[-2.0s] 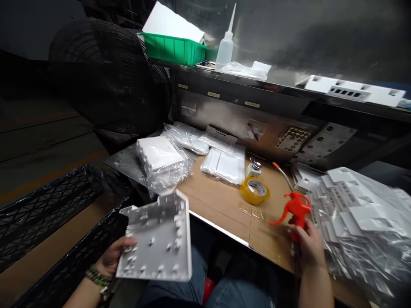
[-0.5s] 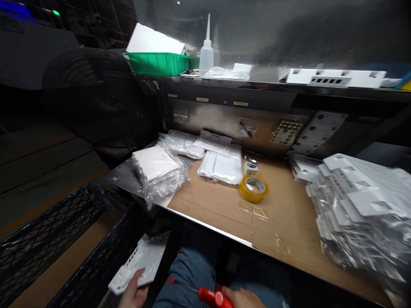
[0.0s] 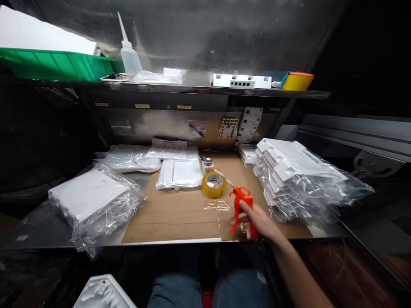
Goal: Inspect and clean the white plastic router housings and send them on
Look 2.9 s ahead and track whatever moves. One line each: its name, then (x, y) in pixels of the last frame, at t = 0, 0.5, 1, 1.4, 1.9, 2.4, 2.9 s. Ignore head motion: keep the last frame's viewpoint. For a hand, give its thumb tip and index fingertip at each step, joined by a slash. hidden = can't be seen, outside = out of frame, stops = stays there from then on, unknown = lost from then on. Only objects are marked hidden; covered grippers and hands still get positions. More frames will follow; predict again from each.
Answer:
white plastic router housing: (154, 292) (205, 252) (255, 214) (260, 214) (215, 196) (209, 195) (209, 194)
orange air blow gun: (242, 201) (242, 190) stops
right hand: (237, 202)/(233, 213) (229, 220)/(217, 215) (291, 225)/(278, 219) (298, 227)/(283, 219) (226, 209)/(221, 206) (217, 207)/(213, 203) (217, 220)/(215, 212)

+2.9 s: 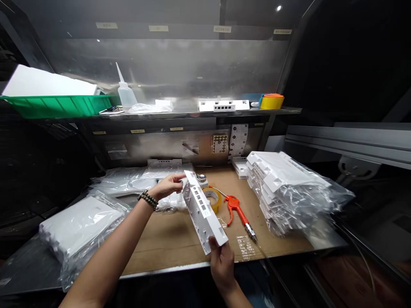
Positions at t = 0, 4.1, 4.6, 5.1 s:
white plastic router housing: (203, 212) (97, 224) stops
white plastic router housing: hidden (216, 213) (187, 251) (205, 255)
clear plastic bag: (172, 192) (101, 232) stops
left hand: (182, 188)/(193, 178) (180, 210)/(181, 187) (162, 261)/(154, 223) (178, 266)/(161, 229)
right hand: (212, 240)/(210, 231) (273, 236)/(281, 213) (232, 248)/(234, 227) (236, 249)/(231, 230)

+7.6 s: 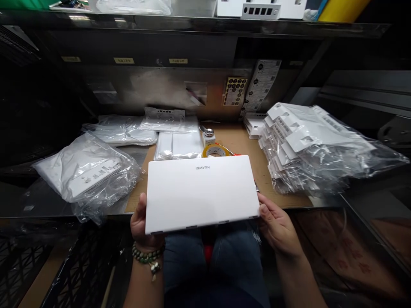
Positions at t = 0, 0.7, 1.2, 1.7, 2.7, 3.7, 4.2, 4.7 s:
white plastic router housing: (202, 192) (198, 199) (206, 203) (190, 201) (163, 187) (178, 185) (202, 185) (187, 183)
small white wipe: hidden hidden hidden hidden (194, 156) (231, 153) (263, 163) (261, 177)
left hand: (141, 190)/(159, 186) (152, 186)/(158, 185) (168, 210)/(172, 207) (174, 215)/(174, 208) (164, 201)/(164, 196) (172, 204)/(180, 195) (151, 228)/(146, 175) (144, 174)/(167, 159)
right hand: (259, 206)/(248, 192) (250, 208)/(241, 195) (253, 205)/(252, 197) (243, 190)/(236, 183) (198, 164)/(193, 161) (231, 156)/(233, 154) (267, 160)/(256, 164) (262, 179)/(259, 175)

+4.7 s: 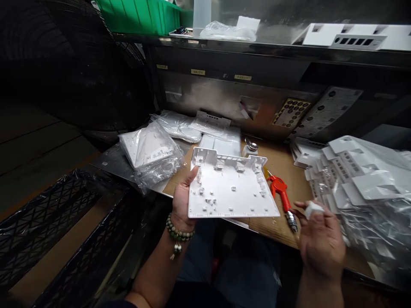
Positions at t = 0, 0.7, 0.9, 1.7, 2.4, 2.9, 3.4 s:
white plastic router housing: (231, 187) (225, 189) (224, 190) (224, 190) (206, 194) (208, 209) hidden
small white wipe: (313, 210) hidden hidden (206, 225) (270, 207) (287, 184) (285, 182)
left hand: (198, 167)/(219, 160) (207, 173)/(226, 168) (207, 174)/(229, 169) (208, 174)/(224, 170) (173, 177)/(187, 164) (177, 188)/(187, 173) unknown
right hand: (315, 213)/(309, 207) (220, 228)/(216, 215) (218, 232)/(213, 222) (215, 233)/(207, 226) (269, 214)/(267, 208) (289, 191)/(288, 184) (285, 185)/(283, 181)

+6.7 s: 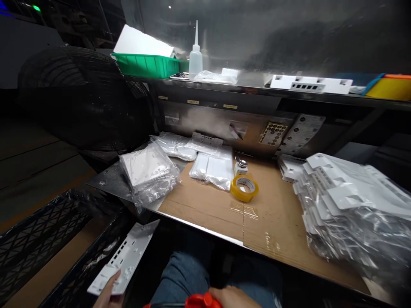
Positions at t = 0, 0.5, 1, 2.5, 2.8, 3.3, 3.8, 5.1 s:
white plastic router housing: (126, 257) (149, 248) (176, 238) (277, 234) (282, 237) (250, 205) (240, 200) (244, 207)
orange air blow gun: (202, 301) (229, 277) (283, 205) (286, 203) stops
right hand: outside (229, 293)/(227, 286) (274, 205)/(277, 200) (310, 250)/(295, 241) (309, 252)/(295, 245) (265, 220)/(256, 220) (250, 213)/(247, 208) (255, 216)/(252, 205)

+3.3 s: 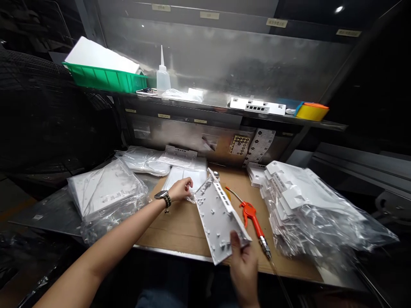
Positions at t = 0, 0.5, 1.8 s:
white plastic router housing: (220, 218) (211, 214) (214, 222)
left hand: (194, 190)/(193, 187) (190, 172)/(193, 165) (193, 187)/(211, 180)
right hand: (232, 233)/(227, 233) (219, 227)/(219, 222) (223, 230)/(222, 218)

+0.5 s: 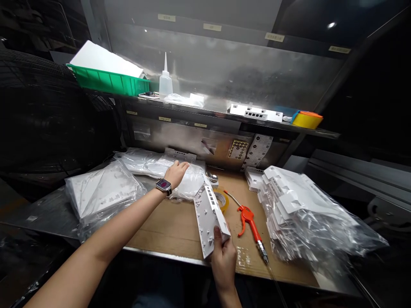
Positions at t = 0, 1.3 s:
white plastic router housing: (210, 218) (213, 226)
left hand: (190, 176)/(193, 168) (193, 190)/(211, 184)

